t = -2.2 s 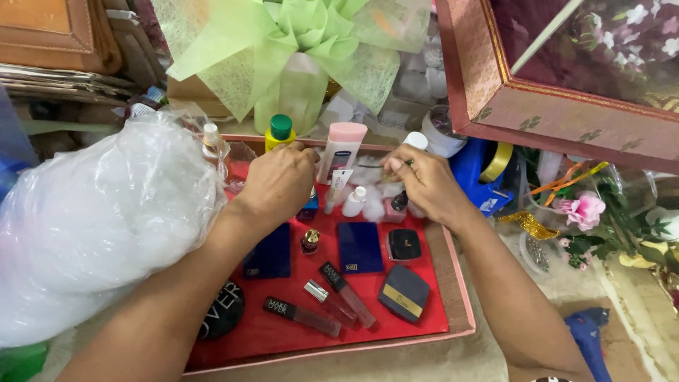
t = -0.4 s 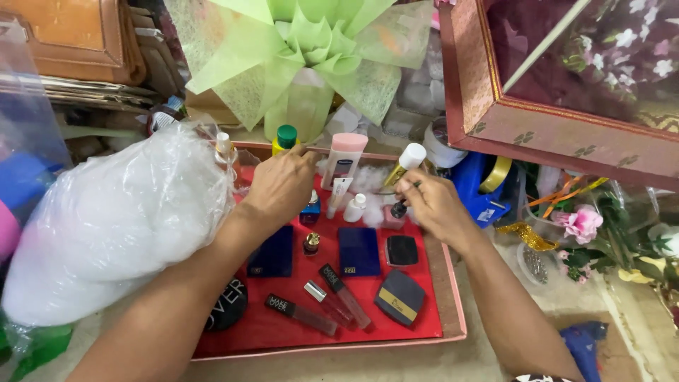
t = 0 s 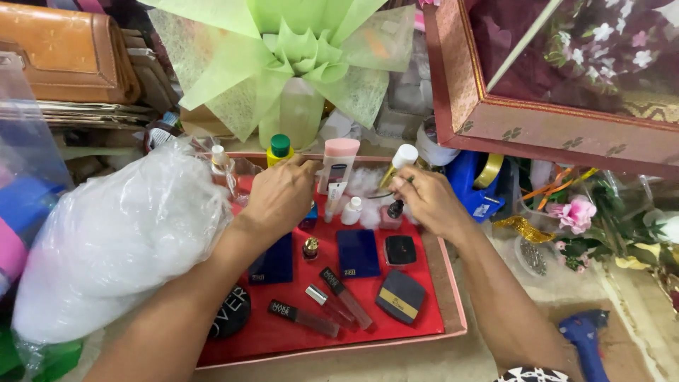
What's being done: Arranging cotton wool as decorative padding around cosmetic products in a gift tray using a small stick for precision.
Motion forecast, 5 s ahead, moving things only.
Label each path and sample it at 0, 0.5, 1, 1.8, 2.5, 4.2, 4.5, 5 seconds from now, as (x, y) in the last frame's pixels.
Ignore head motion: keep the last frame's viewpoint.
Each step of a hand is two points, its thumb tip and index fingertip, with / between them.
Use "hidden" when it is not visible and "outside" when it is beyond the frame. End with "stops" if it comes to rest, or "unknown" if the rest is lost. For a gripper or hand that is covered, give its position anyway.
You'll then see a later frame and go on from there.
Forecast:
clear plastic bag of cotton wool: (119, 242) (119, 242) (119, 242) (119, 242) (119, 242) (119, 242) (164, 217) (164, 225)
thin green stick: (390, 192) (391, 193) (393, 194) (384, 183) (398, 179) (396, 185) (341, 174) (231, 163)
left hand: (311, 176)/(313, 177) (326, 187)/(325, 183) (399, 265)/(377, 242) (401, 280)/(369, 239) (387, 266)/(371, 233) unknown
right hand: (394, 176)/(394, 190) (392, 179)/(391, 187) (398, 172)/(393, 188) (387, 175)/(392, 184) (404, 180)/(407, 186) (407, 181)/(398, 186) (381, 154)/(359, 167) (213, 169)/(206, 178)

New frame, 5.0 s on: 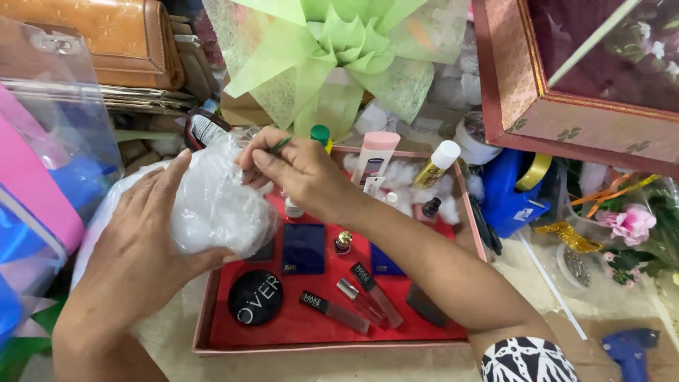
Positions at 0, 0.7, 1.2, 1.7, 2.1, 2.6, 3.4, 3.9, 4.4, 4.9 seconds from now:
clear plastic bag of cotton wool: (202, 210) (199, 219) (202, 221) (207, 226) (209, 224) (204, 223) (199, 215) stops
thin green stick: (271, 152) (240, 161) (248, 141) (254, 156) (281, 140) (274, 149) (261, 171) (282, 157) (251, 171) (250, 174)
tuft of white cotton wool: hidden hidden hidden (291, 217) (273, 196) (291, 201) (281, 217) (285, 187) (293, 185) (302, 182)
left hand: (225, 260)/(186, 155) (195, 260)/(175, 163) (213, 285)/(179, 166) (203, 279)/(175, 168) (199, 278)/(171, 166) (184, 267)/(164, 163) (193, 255)/(163, 156) stops
right hand: (253, 157)/(245, 166) (239, 171)/(244, 176) (230, 153)/(234, 167) (257, 173)/(267, 178) (263, 141)/(266, 160) (272, 164)/(291, 170) (253, 183)/(266, 187) (278, 169)/(291, 168) (246, 182)/(253, 186) (265, 182)/(271, 186)

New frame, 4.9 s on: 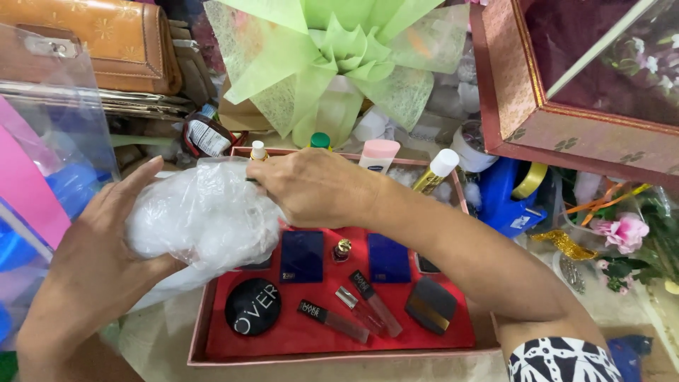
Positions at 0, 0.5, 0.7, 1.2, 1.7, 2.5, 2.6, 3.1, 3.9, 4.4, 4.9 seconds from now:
clear plastic bag of cotton wool: (195, 220) (186, 225) (156, 234) stops
thin green stick: (253, 179) (335, 128) (373, 120) (387, 137) (445, 122) (404, 145) (397, 154) (397, 160) (399, 159) (432, 157) (395, 168)
tuft of white cotton wool: (305, 188) (313, 185) (333, 175) (342, 173) (388, 153) (375, 165) (372, 173) (356, 188) (353, 193) stops
left hand: (187, 261)/(161, 161) (200, 271)/(203, 192) (303, 245)/(316, 201) (285, 194)/(284, 195) (344, 163)/(345, 163) (349, 170)/(360, 161) (348, 173)/(357, 169) (347, 183)/(349, 182) (348, 177)/(351, 172) (358, 177)/(362, 177) (352, 180)/(352, 182)
right hand: (267, 187)/(274, 191) (331, 140)/(342, 151) (362, 127)/(367, 139) (372, 129)/(366, 156) (433, 112)/(417, 135) (397, 137)/(389, 152) (388, 149)/(382, 159) (399, 147)/(389, 156) (405, 144)/(396, 153) (455, 132)/(442, 140) (394, 159)/(386, 168)

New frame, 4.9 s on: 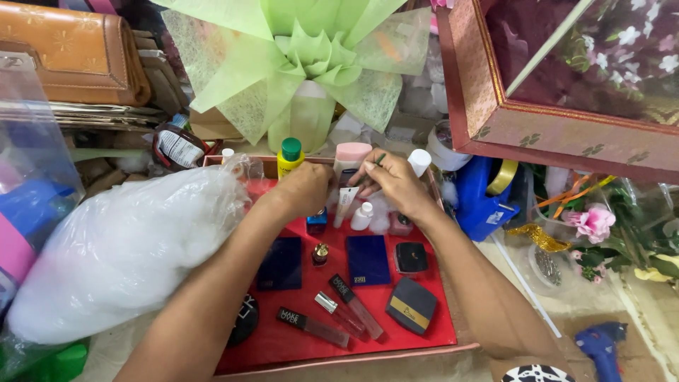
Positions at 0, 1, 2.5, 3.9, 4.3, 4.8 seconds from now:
thin green stick: (369, 172) (369, 171) (376, 177) (387, 159) (374, 170) (378, 168)
left hand: (329, 186)/(330, 188) (328, 193)/(328, 206) (330, 186)/(326, 191) (330, 188)/(324, 192) (336, 190)/(335, 191) (340, 191)/(334, 195)
right hand: (367, 163)/(360, 172) (366, 163)/(363, 174) (370, 163)/(369, 181) (388, 146)/(379, 161) (371, 160)/(366, 170) (380, 156)/(375, 165)

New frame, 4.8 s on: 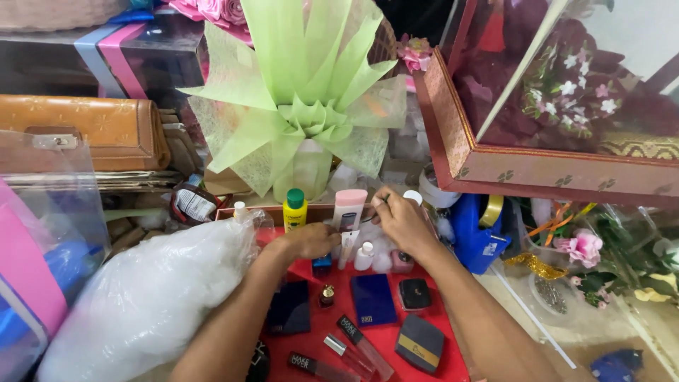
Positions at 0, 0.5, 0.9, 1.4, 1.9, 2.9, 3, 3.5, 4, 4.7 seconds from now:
clear plastic bag of cotton wool: (146, 299) (146, 299) (146, 299) (146, 299) (146, 299) (160, 317) (159, 320) (158, 319) (153, 319) (161, 317)
thin green stick: (376, 210) (379, 215) (374, 206) (380, 213) (398, 225) (449, 244) (463, 237) (404, 255) (409, 254) (459, 223)
left hand: (343, 234)/(337, 239) (342, 232)/(336, 237) (332, 226)/(325, 232) (337, 218)/(342, 214) (263, 361)/(245, 263) (197, 354)/(154, 330) (190, 362)/(151, 336) (187, 358)/(150, 343) (168, 358)/(158, 342) (363, 293)/(368, 254)
right hand: (376, 200)/(372, 208) (377, 204)/(375, 212) (375, 209)/(376, 215) (381, 214)/(380, 223) (395, 213)/(396, 225) (456, 230)/(451, 242) (472, 221)/(462, 235) (402, 250)/(408, 258) (410, 252)/(408, 262) (477, 231)/(460, 232)

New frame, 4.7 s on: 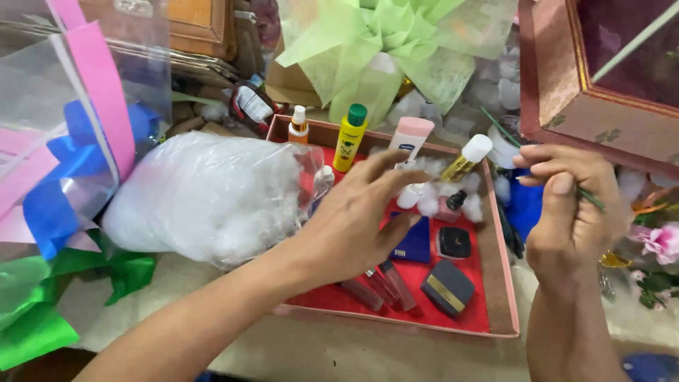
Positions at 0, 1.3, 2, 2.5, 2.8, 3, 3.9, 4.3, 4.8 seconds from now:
thin green stick: (541, 159) (390, 164) (356, 295) (531, 324) (471, 323) (435, 335) (368, 270) (368, 263) (401, 265)
scrap of clear tape: hidden (320, 260) (323, 299) (475, 326) (425, 324) (552, 316) hidden hidden hidden
left hand: (407, 216)/(424, 176) (406, 123)/(407, 104) (390, 94)/(388, 43) (464, 342)/(464, 288) (443, 345)/(429, 355) (427, 351)/(397, 352) (381, 281)/(396, 290) (381, 283)/(390, 293) (390, 292)/(383, 289)
right hand: (563, 170)/(536, 171) (405, 225)/(383, 195) (348, 297)/(343, 297) (506, 309)/(492, 310) (454, 312)/(441, 310) (570, 302)/(554, 299) (526, 295)/(522, 300) (559, 283)/(567, 276) (392, 263)/(364, 264)

